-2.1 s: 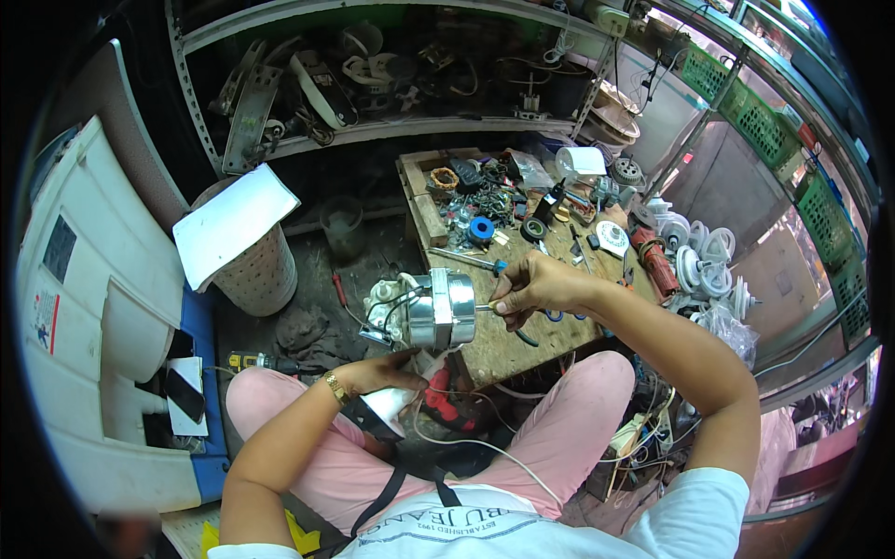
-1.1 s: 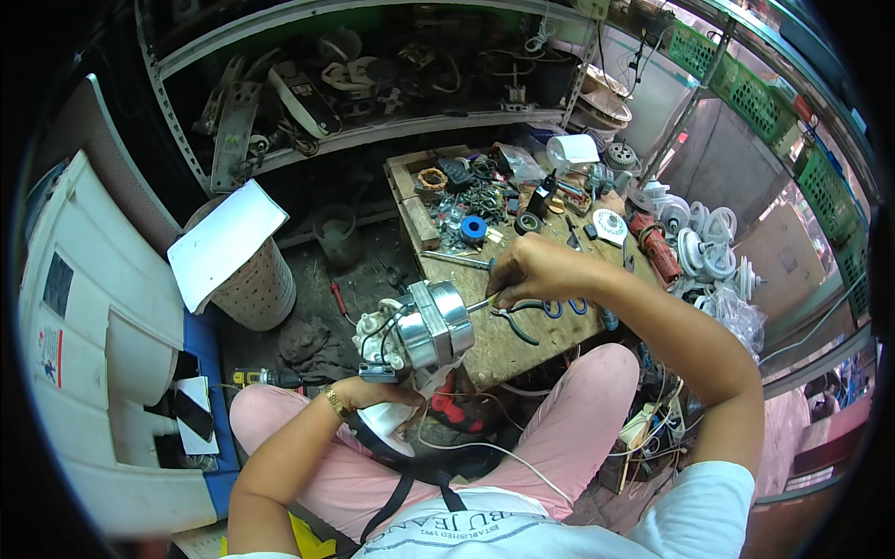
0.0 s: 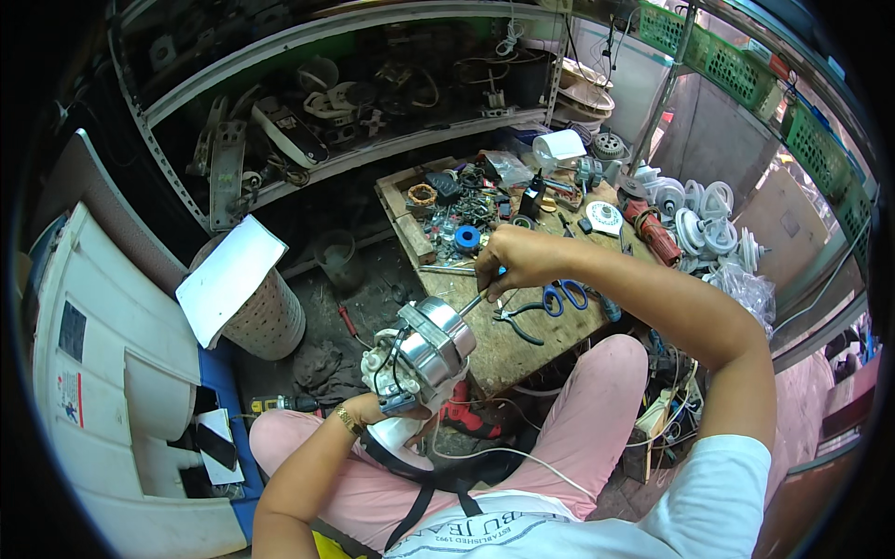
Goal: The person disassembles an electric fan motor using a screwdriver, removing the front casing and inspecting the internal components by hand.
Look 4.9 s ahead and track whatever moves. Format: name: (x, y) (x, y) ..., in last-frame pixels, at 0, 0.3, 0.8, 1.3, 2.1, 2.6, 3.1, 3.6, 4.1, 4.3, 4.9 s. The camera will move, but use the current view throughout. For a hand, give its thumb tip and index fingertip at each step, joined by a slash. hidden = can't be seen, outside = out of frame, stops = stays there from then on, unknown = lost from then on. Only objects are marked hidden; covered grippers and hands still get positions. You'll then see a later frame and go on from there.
electric fan motor with white base and cord: (422, 355) (422, 354) (419, 353) (420, 356) (423, 359) (396, 341) (396, 313) (355, 305) (328, 340) (316, 348) (312, 352)
left hand: (424, 426)/(442, 404) (428, 416)/(427, 416) (425, 414)/(427, 411) (424, 411)/(429, 403) (423, 402)/(431, 390) (417, 386)/(433, 379) (420, 370)/(431, 369) (388, 368)/(412, 366) (372, 397)/(384, 380) (360, 409)/(372, 402) (355, 408)/(358, 414)
right hand: (493, 300)/(485, 291) (485, 302)/(477, 293) (489, 299)/(480, 290) (495, 294)/(487, 288) (481, 308)/(474, 303) (520, 240)/(518, 237) (727, 361)/(726, 370) (687, 398)/(690, 400) (703, 337)/(703, 330) (675, 283)/(670, 278) (718, 402)/(715, 405)

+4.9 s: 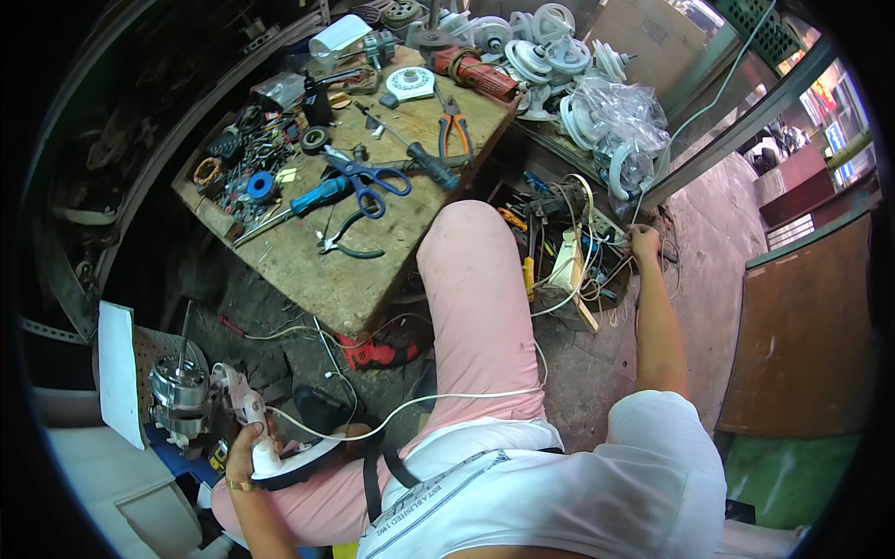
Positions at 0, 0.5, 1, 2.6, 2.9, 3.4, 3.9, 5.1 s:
electric fan motor with white base and cord: (193, 401) (186, 387) (188, 384) (192, 369) (199, 370) (205, 367) (206, 359) (246, 441)
left hand: (258, 426)/(267, 427) (249, 407)/(261, 412) (252, 406)/(264, 408) (255, 394)/(265, 395) (261, 395)/(272, 396) (271, 388)/(279, 389) (270, 378)/(276, 369) (283, 443)/(271, 423)
right hand: (629, 224)/(628, 228) (585, 228)/(593, 230) (595, 235)/(603, 237) (584, 213)/(583, 214) (584, 213)/(582, 214) (579, 213)/(586, 218) (593, 210)/(603, 214) (291, 371)/(293, 363)

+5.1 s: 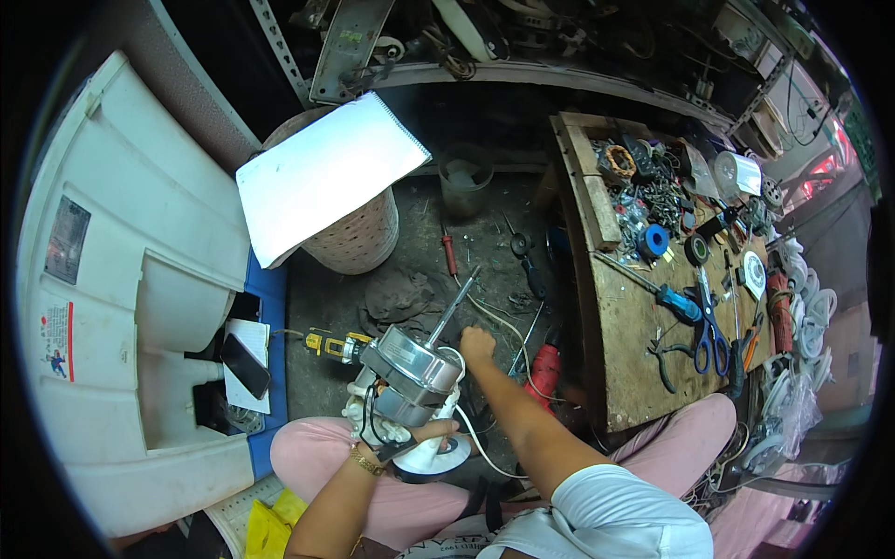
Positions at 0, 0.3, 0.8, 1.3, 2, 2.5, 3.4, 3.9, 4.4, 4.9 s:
electric fan motor with white base and cord: (408, 383) (406, 376) (380, 355) (414, 352) (417, 348) (396, 354) (372, 341) (406, 356) (521, 408) (524, 401)
dark gray rag: (399, 298) (399, 298) (406, 292) (384, 284) (371, 290) (381, 284) (395, 283) (407, 294) (416, 303) (416, 303)
left hand: (453, 428)/(454, 397) (451, 412)/(449, 402) (429, 386)/(430, 393) (406, 362)/(423, 356) (424, 369)/(428, 362) (428, 385)/(428, 372) (418, 385)/(409, 376) (453, 420)/(458, 398) (520, 480)/(528, 456) (536, 444)/(539, 422)
right hand: (459, 338)/(467, 334) (458, 346)/(467, 334) (442, 291)/(426, 284) (395, 291)/(389, 296) (381, 294)/(383, 299) (375, 253)/(370, 266) (378, 243)/(373, 251) (473, 325)/(452, 310) (548, 465)/(556, 401) (695, 364)/(691, 356)

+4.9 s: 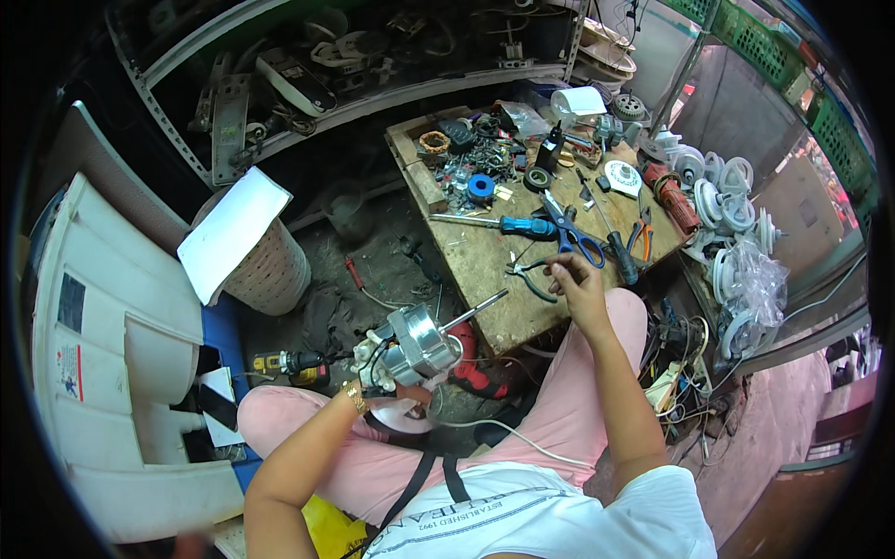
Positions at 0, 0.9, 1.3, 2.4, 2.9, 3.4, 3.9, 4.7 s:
electric fan motor with white base and cord: (413, 352) (433, 324) (436, 328) (444, 304) (442, 304) (423, 262) (390, 219) (398, 219)
left hand: (437, 387)/(438, 370) (447, 370)/(443, 382) (441, 370)/(437, 381) (435, 356)/(421, 359) (442, 354)/(429, 355) (429, 313)/(420, 316) (406, 269)/(401, 276) (412, 268)/(400, 262)
right hand: (554, 268)/(548, 263) (493, 155)/(494, 147) (490, 149)/(488, 150) (488, 263)/(490, 260) (484, 270)/(486, 266) (460, 218)/(460, 212) (435, 187)/(430, 178) (451, 190)/(447, 183)

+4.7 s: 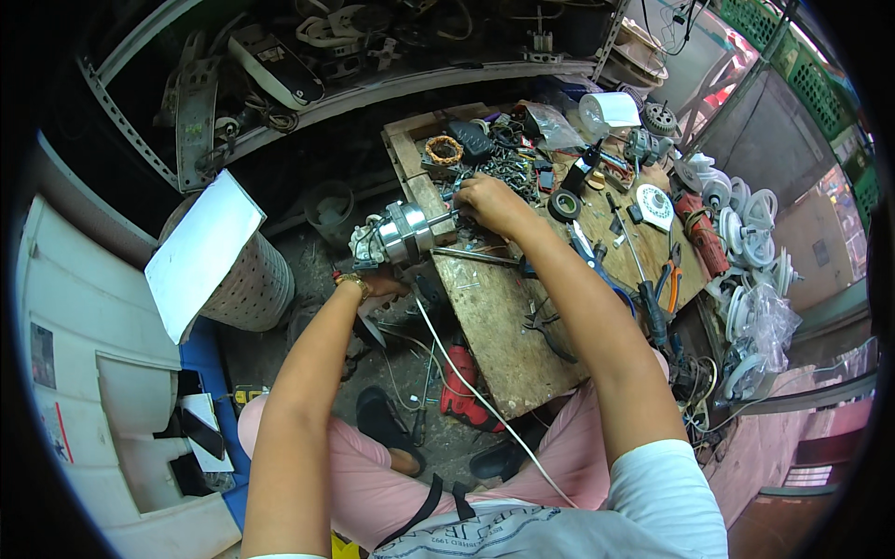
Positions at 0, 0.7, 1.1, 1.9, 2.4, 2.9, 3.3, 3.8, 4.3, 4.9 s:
electric fan motor with white base and cord: (396, 239) (393, 236) (392, 233) (396, 231) (397, 235) (398, 234) (399, 233) (398, 234) (394, 236) (384, 255)
claw hammer: (629, 295) (629, 295) (629, 295) (606, 293) (507, 184) (472, 178) (490, 176) (485, 179) (472, 194) (637, 281)
black-handled screwdriver: (647, 293) (647, 293) (642, 259) (655, 315) stops
left hand: (411, 296)/(396, 283) (407, 295)/(395, 291) (407, 296)/(394, 289) (407, 294)/(391, 292) (412, 297)/(395, 296) (411, 298)/(397, 294) (410, 297)/(396, 294) (412, 295)/(397, 296) (407, 297)/(393, 301) (404, 320)/(389, 296)
right hand: (463, 211)/(458, 201) (496, 210)/(492, 191) (634, 247)/(631, 243) (611, 302)/(601, 279) (505, 201)/(509, 192) (478, 192)/(482, 186) (488, 189)/(494, 185) (492, 194)/(488, 188) (480, 203)/(480, 194) (622, 267)/(627, 243)

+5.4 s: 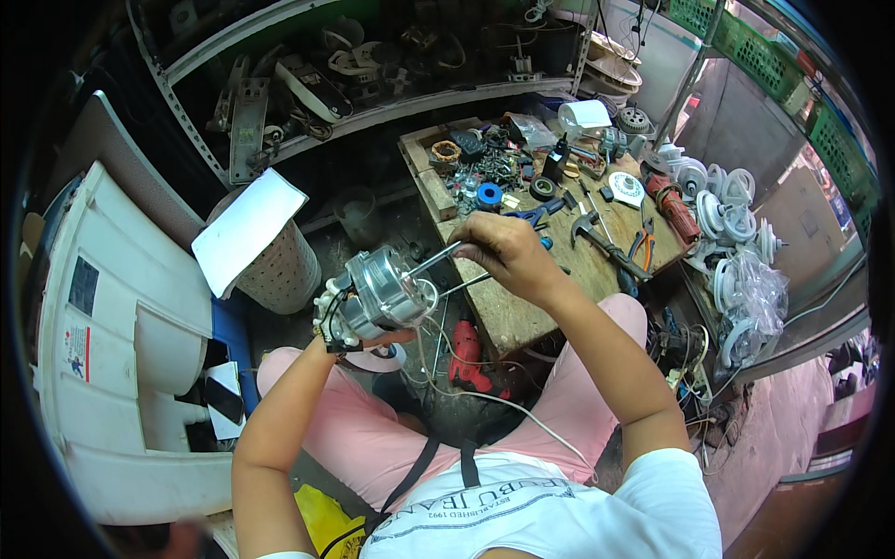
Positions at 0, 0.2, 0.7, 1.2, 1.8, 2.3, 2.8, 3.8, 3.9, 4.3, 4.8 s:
electric fan motor with white base and cord: (378, 299) (386, 317) (393, 329) (390, 317) (447, 297) (532, 281) (533, 290) (555, 315) (555, 315) (521, 325) (515, 323)
blue-handled screwdriver: (489, 274) (496, 286) (482, 279) (500, 280) (586, 245) (586, 245) (586, 245) (586, 245) (586, 245) (586, 245) (563, 242)
left hand: (409, 342)/(414, 301) (414, 337)/(417, 315) (432, 363)/(434, 330) (426, 393)/(436, 363) (489, 386)/(498, 351) (557, 376)/(568, 350) (547, 384)/(562, 364) (575, 402)/(576, 368) (568, 400)/(570, 367) (508, 359)/(500, 357) (511, 313)/(513, 291)
right hand: (457, 252)/(461, 241) (466, 273)/(472, 260) (474, 296)/(470, 280) (514, 288)/(511, 255) (531, 307)/(521, 247) (536, 322)/(552, 227) (528, 319)/(557, 252) (555, 337)/(571, 275) (553, 336)/(569, 275) (522, 340)/(536, 285) (579, 249)/(578, 237)

